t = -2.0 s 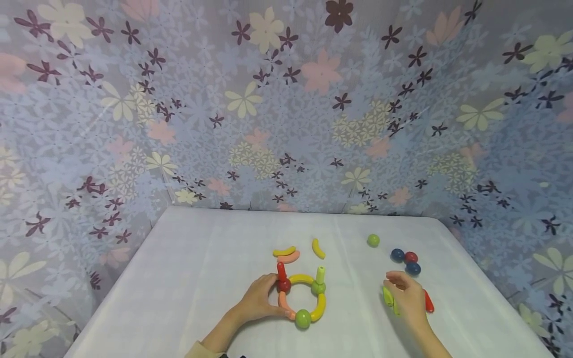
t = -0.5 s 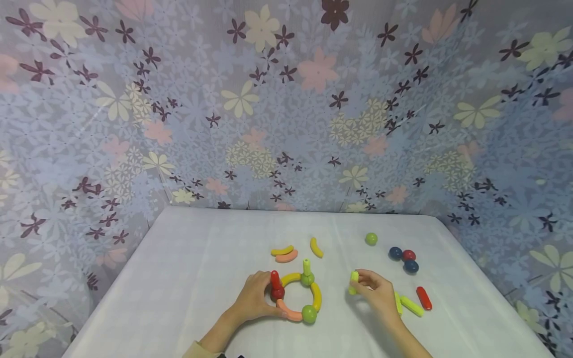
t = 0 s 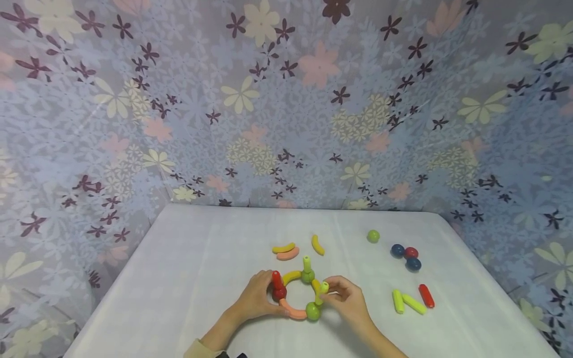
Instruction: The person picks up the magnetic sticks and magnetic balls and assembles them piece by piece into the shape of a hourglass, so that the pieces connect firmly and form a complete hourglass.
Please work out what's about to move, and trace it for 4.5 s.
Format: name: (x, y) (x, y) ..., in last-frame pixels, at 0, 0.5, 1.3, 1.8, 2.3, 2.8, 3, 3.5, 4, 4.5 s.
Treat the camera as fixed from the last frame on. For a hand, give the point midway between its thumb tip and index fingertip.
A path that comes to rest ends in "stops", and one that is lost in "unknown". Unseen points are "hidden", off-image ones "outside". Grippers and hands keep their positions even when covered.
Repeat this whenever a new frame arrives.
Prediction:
green magnetic ball: (372, 236) (372, 236) (372, 236) (372, 236) (372, 236) (372, 236) (371, 235) (351, 239) (331, 252) (314, 262)
left hand: (293, 297) (294, 297) (294, 297) (293, 295) (292, 289) (290, 285) (290, 285) (289, 281) stops
right hand: (328, 288) (319, 298) (355, 266) (383, 235) (382, 228) (379, 232) (376, 231) (356, 236) (336, 249) (317, 260)

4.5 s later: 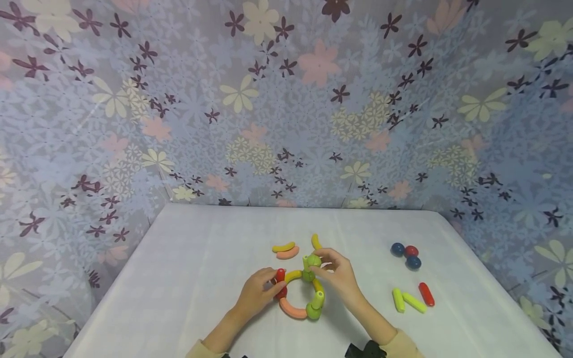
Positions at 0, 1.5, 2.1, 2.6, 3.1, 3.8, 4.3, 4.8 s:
lime green magnetic stick: (318, 300) (312, 295) (307, 293) stops
green magnetic ball: (314, 262) (301, 274) stops
right hand: (317, 259) (313, 287) (308, 281) (313, 260) (308, 270) (311, 272) (327, 267) (336, 262)

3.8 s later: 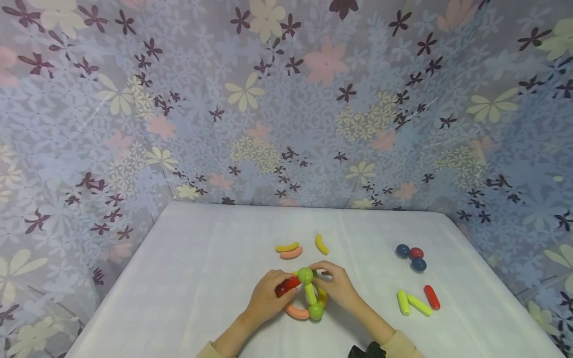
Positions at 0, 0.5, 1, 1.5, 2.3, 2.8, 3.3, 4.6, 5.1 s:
lime green magnetic stick: (403, 302) (403, 302) (403, 302) (402, 301) (400, 299) (389, 292) (349, 261) (300, 265) (299, 266)
right hand: (315, 272) (331, 268) (340, 263) (379, 274) (404, 295) (393, 289) (355, 254) (302, 261) (302, 265)

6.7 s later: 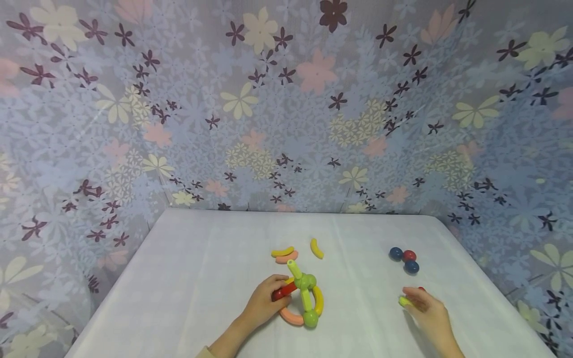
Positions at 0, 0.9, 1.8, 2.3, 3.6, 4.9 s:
lime green magnetic stick: (407, 303) (395, 295) (337, 259) (313, 257) (307, 263) (307, 263)
left hand: (300, 291) (300, 291) (300, 290) (300, 289) (300, 290) (307, 269)
right hand: (408, 295) (397, 281) (343, 249) (320, 248) (330, 248) (416, 258)

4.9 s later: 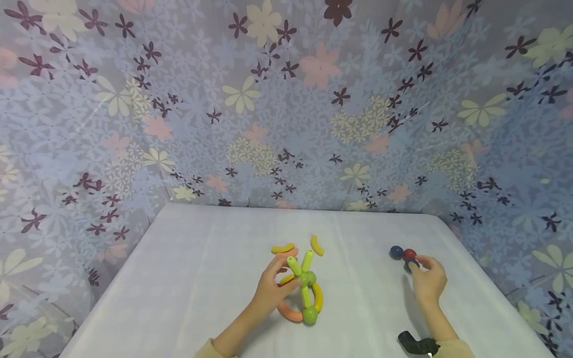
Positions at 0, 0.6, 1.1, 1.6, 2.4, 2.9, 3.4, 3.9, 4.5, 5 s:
dark blue magnetic ball: (411, 266) (411, 266) (412, 266) (378, 245) (306, 237) (287, 250) stops
right hand: (417, 257) (420, 266) (420, 264) (384, 242) (313, 235) (294, 247) (295, 247) (344, 231) (410, 234) (416, 250)

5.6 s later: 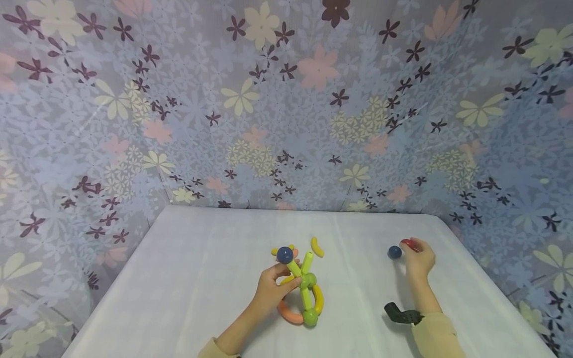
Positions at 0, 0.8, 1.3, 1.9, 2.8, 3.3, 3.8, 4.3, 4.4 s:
red magnetic ball: (407, 245) (348, 234) (316, 242) stops
right hand: (412, 240) (354, 230) (322, 238) (317, 243) (327, 236) (323, 243) (327, 242) (332, 242) (333, 243)

